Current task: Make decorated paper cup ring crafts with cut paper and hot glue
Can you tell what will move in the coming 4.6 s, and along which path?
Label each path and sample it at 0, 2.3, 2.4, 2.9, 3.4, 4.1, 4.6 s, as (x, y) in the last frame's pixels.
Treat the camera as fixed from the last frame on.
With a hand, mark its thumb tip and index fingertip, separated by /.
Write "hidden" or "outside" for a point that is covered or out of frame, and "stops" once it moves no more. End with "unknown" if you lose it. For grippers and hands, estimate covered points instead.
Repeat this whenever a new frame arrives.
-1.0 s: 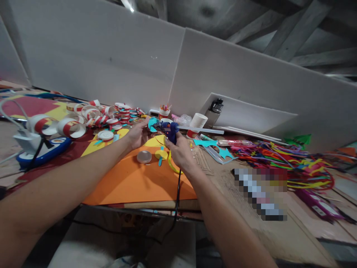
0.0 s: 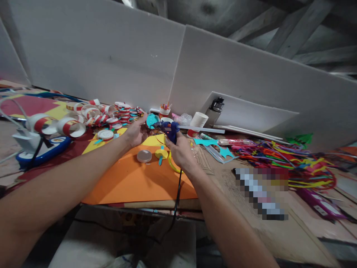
blue hot glue gun: (172, 130) (199, 144) (198, 144) (198, 152) stops
cup ring with teal paper disc: (152, 121) (151, 123) (151, 123) (152, 124) (153, 125) (161, 137) (163, 137)
yellow paper disc with teal strips: (161, 154) (161, 154) (161, 154) (160, 154) (163, 149) (166, 136) (168, 136)
left hand: (148, 113)/(152, 118) (147, 117)/(151, 118) (148, 117)/(150, 119) (149, 117)/(151, 119) (151, 117)/(154, 120) (161, 128)/(167, 131) (164, 129)/(169, 132)
right hand: (166, 139)/(166, 131) (193, 144)/(198, 150) (194, 144)/(201, 149) (158, 155)/(165, 152) (165, 146)/(166, 145) (170, 134)/(173, 136) (172, 134)/(174, 135)

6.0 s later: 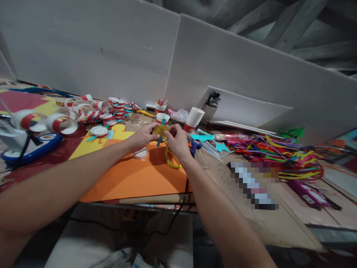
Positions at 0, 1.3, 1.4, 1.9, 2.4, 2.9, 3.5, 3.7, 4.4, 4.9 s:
yellow paper disc with teal strips: (161, 132) (161, 131) (160, 131) (147, 127) (146, 130) (152, 130) (158, 123) stops
white paper cup base: (140, 153) (140, 153) (140, 153) (140, 153) (148, 140) (157, 132) (162, 131) (162, 131) stops
left hand: (164, 138)/(165, 130) (165, 136)/(159, 134) (165, 136)/(159, 134) (152, 128)/(147, 127) (149, 130)/(145, 129) (160, 130)/(153, 128) (159, 123)/(162, 127) stops
right hand: (166, 131)/(169, 132) (162, 134)/(163, 133) (162, 135)/(162, 134) (153, 138)/(157, 134) (150, 141)/(150, 141) (157, 135)/(159, 127) (160, 135)/(164, 122) (160, 134)/(164, 121) (168, 125)/(167, 126) (163, 136)/(168, 121)

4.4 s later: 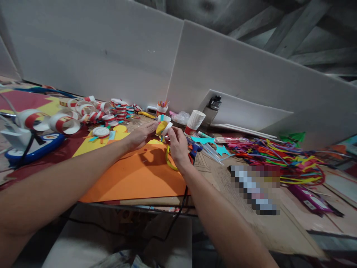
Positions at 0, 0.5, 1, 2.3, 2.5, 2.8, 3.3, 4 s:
yellow paper disc with teal strips: (161, 128) (161, 126) (161, 126) (163, 126) (161, 126) (156, 122) (153, 127) (147, 125)
white paper cup base: (167, 130) (166, 131) (166, 131) (167, 132) (164, 132) (159, 126) (152, 122) (145, 121)
left hand: (161, 124)/(166, 126) (161, 125)/(165, 129) (161, 128)/(169, 123) (163, 130)/(169, 129) (167, 134)/(168, 131) (161, 126)/(164, 124) (154, 122)/(154, 120) (147, 120)/(146, 118)
right hand: (170, 128)/(168, 128) (165, 138)/(169, 123) (164, 136)/(170, 124) (166, 139)/(169, 126) (164, 139)/(167, 126) (162, 134)/(171, 124) (165, 133)/(164, 132) (193, 124)/(191, 124)

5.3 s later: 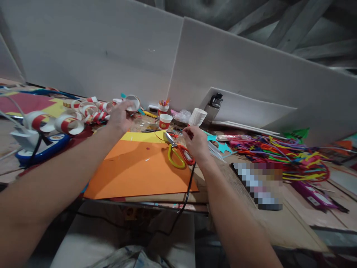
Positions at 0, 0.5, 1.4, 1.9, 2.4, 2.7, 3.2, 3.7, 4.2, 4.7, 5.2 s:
cup ring with teal paper disc: (132, 103) (171, 143) hidden hidden hidden hidden hidden hidden hidden hidden hidden
yellow paper disc with teal strips: (127, 100) (172, 137) (150, 126) (154, 129) (154, 128) (147, 123) (148, 123) (147, 122) (149, 123) (147, 121) (158, 131)
white paper cup base: hidden hidden (149, 124) (153, 127) (153, 126) (146, 120) (146, 121) (146, 120) (148, 120) (145, 119) (157, 128)
left hand: (136, 104)/(132, 103) (173, 144)/(174, 142) (151, 122)/(150, 121) (157, 126)/(156, 125) (157, 125)/(155, 123) (149, 119)/(147, 117) (150, 119)/(147, 118) (149, 119)/(146, 118) (151, 119)/(150, 118) (149, 117)/(147, 116) (159, 127)/(158, 126)
right hand: (185, 132)/(182, 133) (188, 132)/(185, 132) (222, 126)/(219, 125) (219, 146)/(217, 147) (215, 146)/(213, 147) (210, 134)/(207, 133) (186, 148)/(186, 149) (187, 151)/(185, 153) (185, 148)/(185, 147) (186, 140)/(184, 132) (179, 124)/(182, 121)

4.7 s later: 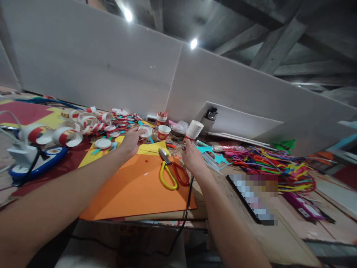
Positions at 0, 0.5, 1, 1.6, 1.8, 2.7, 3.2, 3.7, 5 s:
yellow paper disc with teal strips: (146, 134) (157, 144) (158, 139) (157, 147) (157, 148) hidden hidden hidden hidden
white paper cup base: (145, 132) (156, 141) (159, 146) (156, 142) (155, 143) (163, 145) (163, 146) stops
thin red and clear pen: hidden (179, 139) (187, 148) (186, 151) (185, 156) (187, 152) stops
left hand: (149, 130)/(147, 129) (159, 140)/(157, 139) (163, 144)/(163, 142) (159, 141)/(160, 139) (158, 141)/(158, 140) (166, 147)/(168, 147) stops
right hand: (184, 152)/(182, 145) (178, 139)/(180, 135) (180, 143)/(177, 142) (175, 144)/(175, 146) (170, 148)/(170, 148) (175, 146)/(175, 146) (175, 145)/(174, 147) (175, 145)/(175, 146) (172, 146)/(173, 148)

